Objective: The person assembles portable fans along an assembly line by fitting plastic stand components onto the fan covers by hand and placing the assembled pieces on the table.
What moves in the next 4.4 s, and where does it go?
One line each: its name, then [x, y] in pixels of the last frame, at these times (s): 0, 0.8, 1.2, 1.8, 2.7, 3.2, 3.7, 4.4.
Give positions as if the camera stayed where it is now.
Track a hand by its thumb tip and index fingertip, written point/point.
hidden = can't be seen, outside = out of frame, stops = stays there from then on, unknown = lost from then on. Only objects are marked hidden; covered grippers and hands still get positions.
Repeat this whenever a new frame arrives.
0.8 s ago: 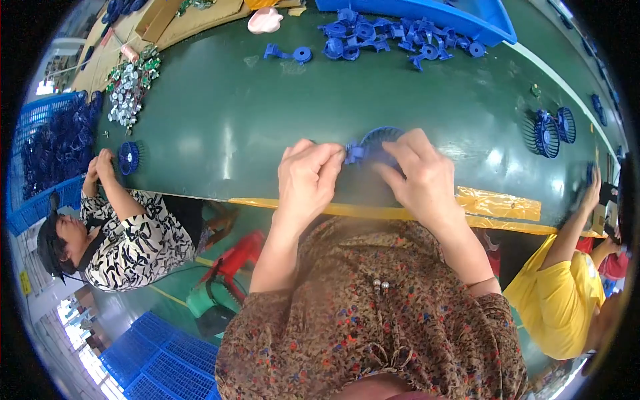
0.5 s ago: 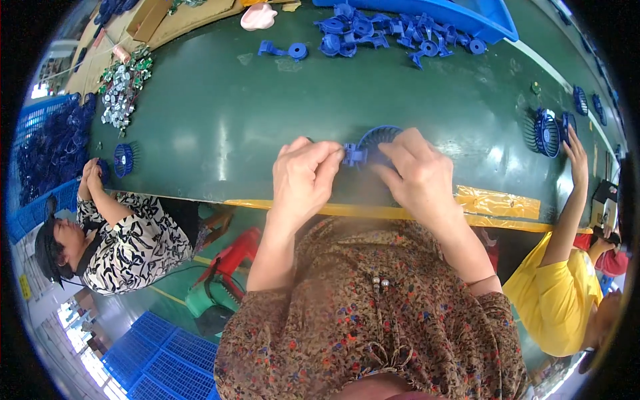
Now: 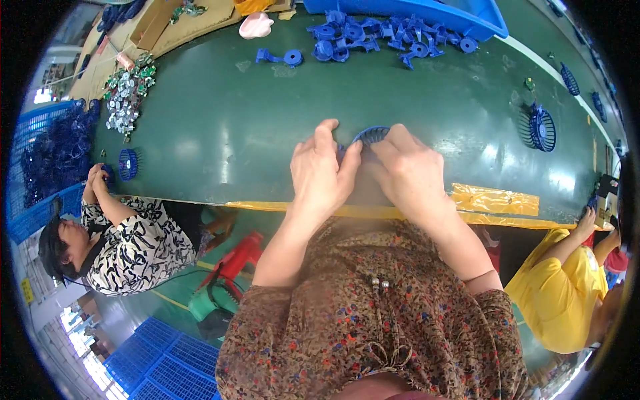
blue round fan cover: [372, 148] [527, 144] stops
blue round fan cover: [127, 164] [127, 164] [136, 170] [314, 106] [351, 113] [355, 123] [354, 124] [558, 133]
blue plastic fan stand piece: [279, 58] [279, 58] [278, 64] [435, 124] [419, 117] [341, 127] [346, 123] hidden
left hand: [357, 145]/[338, 125] [188, 129]/[175, 120] [157, 162]/[145, 163] [351, 163]/[334, 105] [311, 141]/[312, 138] [316, 138]/[317, 136] [334, 120]/[311, 103] [145, 155]/[125, 159]
right hand: [372, 167]/[384, 158] [398, 107]/[402, 83] [296, 96]/[294, 72] [435, 138]/[441, 129] [421, 135]/[429, 114] [360, 137]/[358, 118] [357, 134]/[363, 124] [516, 111]/[524, 105]

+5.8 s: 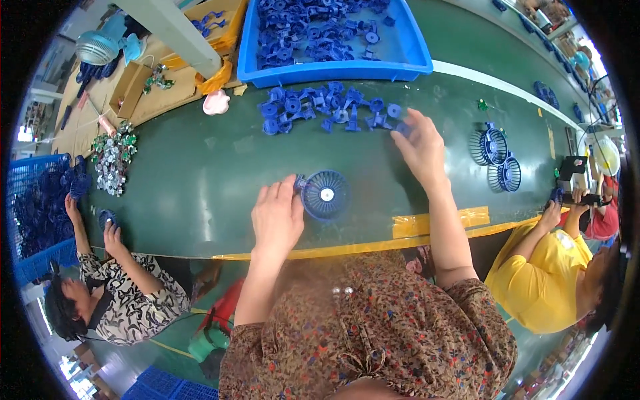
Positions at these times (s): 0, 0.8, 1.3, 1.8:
blue plastic fan stand piece: [397, 127] [325, 200] stops
left hand: [295, 199]/[293, 176] [304, 204]/[303, 200] stops
right hand: [397, 135]/[408, 112] [338, 206]/[341, 187] [338, 207]/[339, 189] [340, 205]/[343, 197]

